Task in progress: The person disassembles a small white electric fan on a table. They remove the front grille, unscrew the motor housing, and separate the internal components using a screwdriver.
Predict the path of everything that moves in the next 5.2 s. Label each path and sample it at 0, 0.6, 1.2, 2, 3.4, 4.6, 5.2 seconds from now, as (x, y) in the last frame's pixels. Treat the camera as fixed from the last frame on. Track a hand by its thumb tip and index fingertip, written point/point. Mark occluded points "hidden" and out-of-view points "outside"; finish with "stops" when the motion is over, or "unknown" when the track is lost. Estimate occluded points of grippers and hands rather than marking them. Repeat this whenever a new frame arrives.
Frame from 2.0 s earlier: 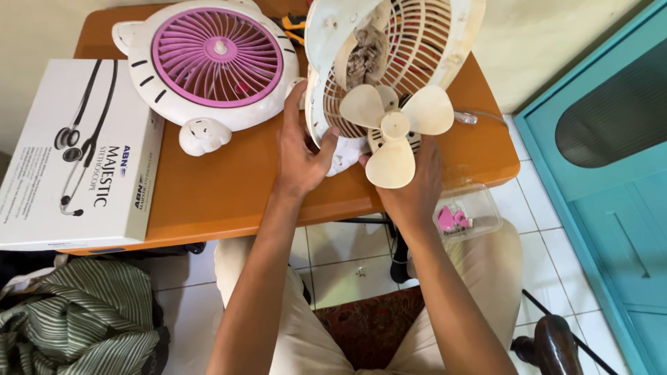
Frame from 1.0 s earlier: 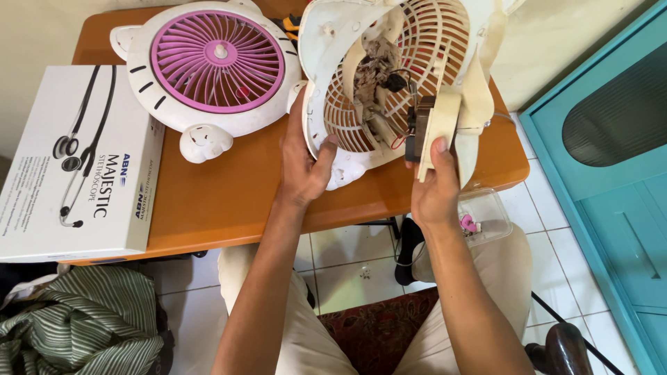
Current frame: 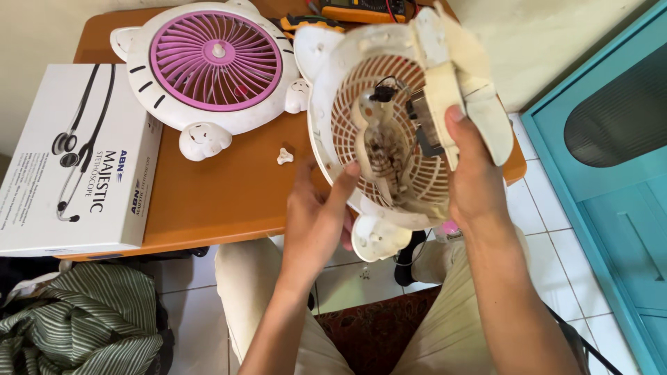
white fan rear housing with grille: (386, 130) (379, 148) (376, 145) (377, 137) (388, 130) stops
fan motor with three cream blades: (450, 104) (422, 90) (411, 89) (400, 97) (408, 97) (413, 105) (415, 106)
left hand: (354, 168)/(330, 156) (334, 150)/(328, 120) (345, 124)/(340, 126) (345, 119)/(348, 108) (360, 121)/(360, 98) (369, 113)/(358, 85) (366, 115)/(364, 85)
right hand: (455, 113)/(445, 92) (424, 105)/(417, 92) (411, 101)/(404, 88) (396, 110)/(390, 98) (395, 106)/(392, 98) (401, 105)/(403, 97) (402, 104)/(406, 94)

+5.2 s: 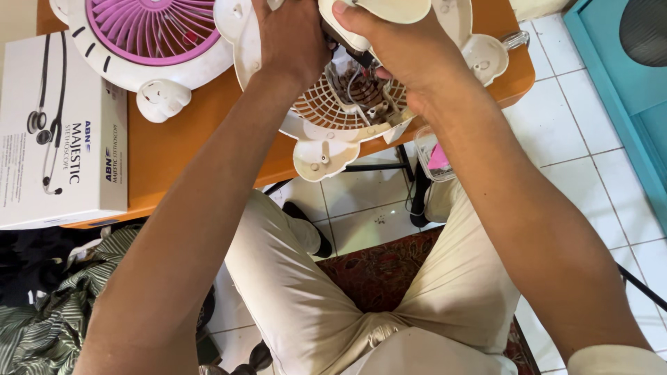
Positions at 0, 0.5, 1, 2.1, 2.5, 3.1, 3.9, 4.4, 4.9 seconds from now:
white fan rear housing with grille: (350, 50) (353, 50) (353, 49) (355, 53) (358, 49) (350, 43) (335, 79) (347, 76) (314, 76)
fan motor with three cream blades: (363, 15) (365, 22) (360, 26) (367, 29) (376, 27) (372, 15) (327, 56) (361, 88) (316, 81)
left hand: (329, 41)/(320, 3) (328, 41)/(321, 23) (326, 41)/(323, 26) unknown
right hand: (340, 13)/(355, 2) (347, 12)/(357, 16) (349, 11)/(357, 17) (357, 12)/(362, 14) (357, 22)/(365, 16) (350, 30)/(357, 8) (337, 111)/(314, 39) (402, 116)/(350, 48) (466, 42)/(458, 2)

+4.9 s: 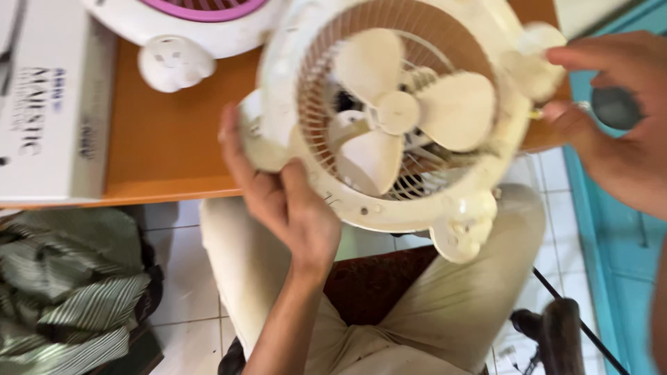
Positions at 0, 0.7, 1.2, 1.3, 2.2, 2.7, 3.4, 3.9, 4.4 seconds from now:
white fan rear housing with grille: (394, 104) (389, 84) (390, 84) (383, 83) (398, 72) (394, 69) (398, 79) stops
fan motor with three cream blades: (396, 111) (407, 97) (412, 86) (413, 83) (414, 67) (412, 68) (419, 82) stops
left hand: (292, 168)/(229, 110) (391, 238)/(318, 189) (482, 263)/(391, 194) (476, 271)/(404, 192) (354, 220)/(325, 182) (401, 213)/(377, 158) (365, 221)/(388, 176) stops
right hand: (553, 109)/(561, 68) (489, 189)/(493, 183) (497, 186)/(501, 188) (491, 192)/(498, 193) (489, 196)/(499, 198) (484, 195)/(489, 197) (479, 199)/(480, 192) (490, 187)/(479, 187) (479, 190)/(476, 182)

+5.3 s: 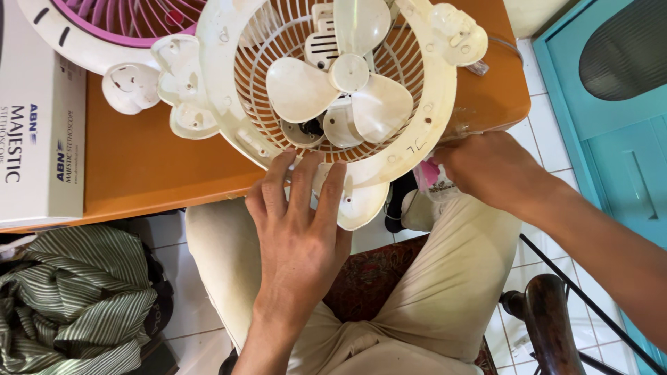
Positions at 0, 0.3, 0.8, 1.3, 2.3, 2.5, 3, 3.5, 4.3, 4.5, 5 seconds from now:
white fan rear housing with grille: (328, 71) (321, 71) (304, 63) (304, 63) (304, 63) (304, 63) (304, 63) (304, 63) (304, 63) (304, 63) (326, 78)
fan motor with three cream blades: (349, 73) (344, 72) (317, 59) (317, 59) (317, 59) (317, 59) (317, 59) (317, 59) (317, 59) (317, 59) (344, 72)
yellow and clear screwdriver: (475, 67) (475, 67) (475, 67) (475, 67) (552, 59) (474, 142) (406, 149) (408, 150) (417, 138) (425, 124) (418, 118)
small metal screw: hidden hidden (348, 147) (338, 143) hidden hidden (325, 145) (327, 146) (329, 131) (338, 116) (345, 119)
left hand: (334, 219)/(339, 164) (328, 208)/(341, 176) (340, 176)/(329, 142) (334, 150)/(326, 132) (295, 137)/(298, 118) (299, 133)/(299, 122) (317, 143)/(316, 138) (317, 140)/(314, 140) (320, 156)/(299, 92) (284, 127)/(273, 105) (306, 202)/(287, 163)
right hand: (458, 169)/(447, 166) (474, 160)/(462, 149) (364, 152)/(351, 138) (350, 143)/(341, 134) (575, 84)/(573, 81) (522, 152)/(513, 135) (433, 152)/(433, 135) (435, 155)/(433, 138) (448, 145)/(449, 128) (454, 131)/(454, 115) (441, 119)/(442, 107)

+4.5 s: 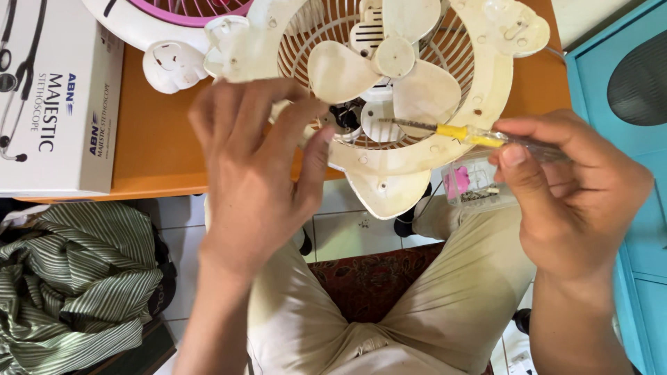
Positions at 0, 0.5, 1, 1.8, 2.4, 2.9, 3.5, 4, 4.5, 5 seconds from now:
white fan rear housing with grille: (377, 63) (376, 81) (382, 87) (378, 88) (382, 89) (379, 84) (389, 84) (393, 84) (388, 83) (385, 84)
fan motor with three cream blades: (394, 58) (397, 77) (401, 81) (397, 81) (399, 80) (394, 74) (405, 75) (410, 75) (404, 75) (403, 78)
yellow and clear screwdriver: (475, 136) (465, 126) (456, 139) (443, 140) (437, 138) (429, 133) (441, 139) (444, 137) (427, 129) (415, 127)
small metal screw: (384, 120) (388, 123) (387, 147) (385, 148) (380, 146) (372, 140) (381, 147) (385, 144) (378, 137) (371, 136)
left hand: (332, 127)/(324, 103) (337, 202)/(322, 161) (321, 201)/(331, 147) (319, 210)/(317, 163) (318, 208)/(310, 159) (331, 218)/(349, 140) (333, 199)/(372, 136) (319, 196)/(358, 133) (322, 188)/(352, 138) (323, 182)/(353, 140)
right hand: (505, 146)/(505, 129) (488, 132)/(490, 120) (477, 135)/(473, 126) (468, 134)/(465, 125) (461, 133)/(458, 123) (453, 130)/(452, 121) (461, 133)/(458, 124) (464, 128)/(462, 121) (451, 125)/(450, 113) (440, 124)/(439, 114)

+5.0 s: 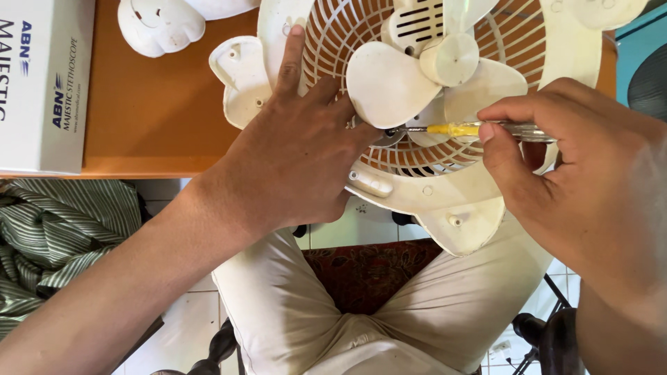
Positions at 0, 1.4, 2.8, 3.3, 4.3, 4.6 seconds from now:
yellow and clear screwdriver: (469, 130) (464, 130) (465, 135) (463, 125) (456, 112) (464, 111)
left hand: (330, 174)/(370, 127) (332, 179)/(360, 130) (330, 179)/(339, 149) (336, 180)/(365, 134) (334, 179)/(361, 129) (328, 184)/(378, 112)
right hand: (489, 123)/(490, 111) (478, 120)/(484, 109) (478, 118)/(488, 120) (466, 95)/(480, 97) (443, 112)/(473, 89) (453, 105)/(486, 92)

